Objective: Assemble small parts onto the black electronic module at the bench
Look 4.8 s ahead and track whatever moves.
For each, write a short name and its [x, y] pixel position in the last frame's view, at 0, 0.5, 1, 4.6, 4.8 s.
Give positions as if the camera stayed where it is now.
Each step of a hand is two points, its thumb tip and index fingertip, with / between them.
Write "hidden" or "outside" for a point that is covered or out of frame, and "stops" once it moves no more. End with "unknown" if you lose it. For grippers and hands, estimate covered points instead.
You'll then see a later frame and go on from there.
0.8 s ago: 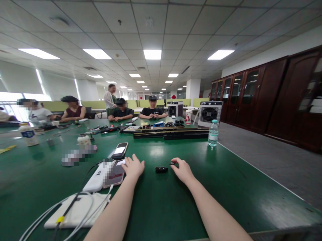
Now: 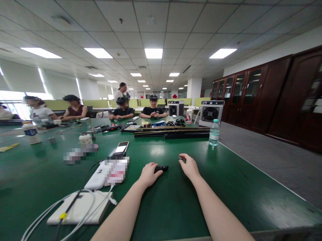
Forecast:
small black and silver part: [181, 158] [180, 158] [166, 166] [167, 165] [169, 163]
right hand: [180, 160]/[179, 156] [179, 160]/[177, 155] [167, 169]/[164, 165] [166, 169]/[164, 164] [170, 166]/[167, 162]

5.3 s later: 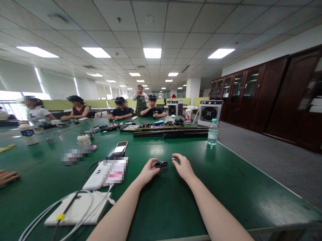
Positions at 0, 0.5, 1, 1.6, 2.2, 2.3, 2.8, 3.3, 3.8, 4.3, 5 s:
small black and silver part: [174, 159] [175, 157] [171, 161] [165, 167] [167, 166] [167, 165] [166, 167] [166, 168] [165, 169] [165, 170] [170, 163]
right hand: [174, 160]/[171, 156] [175, 159]/[173, 154] [171, 164]/[169, 160] [165, 171]/[162, 167] [167, 172]/[164, 163] [168, 172]/[165, 162] [167, 173]/[165, 164] [167, 173]/[164, 165] [165, 173]/[162, 169] [165, 173]/[163, 170] [170, 165]/[167, 162]

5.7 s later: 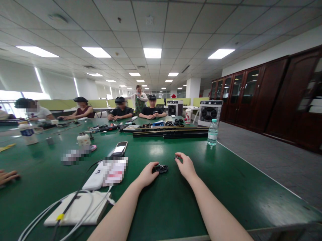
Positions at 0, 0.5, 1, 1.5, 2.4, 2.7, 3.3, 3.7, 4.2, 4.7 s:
small black and silver part: [178, 157] [176, 159] [165, 165] stops
right hand: [177, 159]/[175, 155] [175, 160]/[173, 157] [166, 168]/[163, 165] [164, 173]/[161, 170] [167, 173]/[163, 165] [167, 172]/[163, 164] stops

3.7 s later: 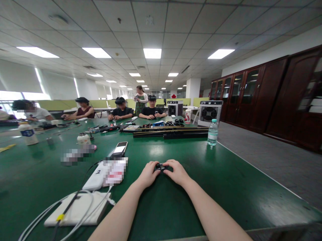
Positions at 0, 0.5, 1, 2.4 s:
small black and silver part: [165, 167] [165, 167] [165, 167] [171, 160]
right hand: [165, 172]/[162, 166] [165, 171]/[162, 167] [165, 171]/[162, 166] [172, 162]/[169, 159]

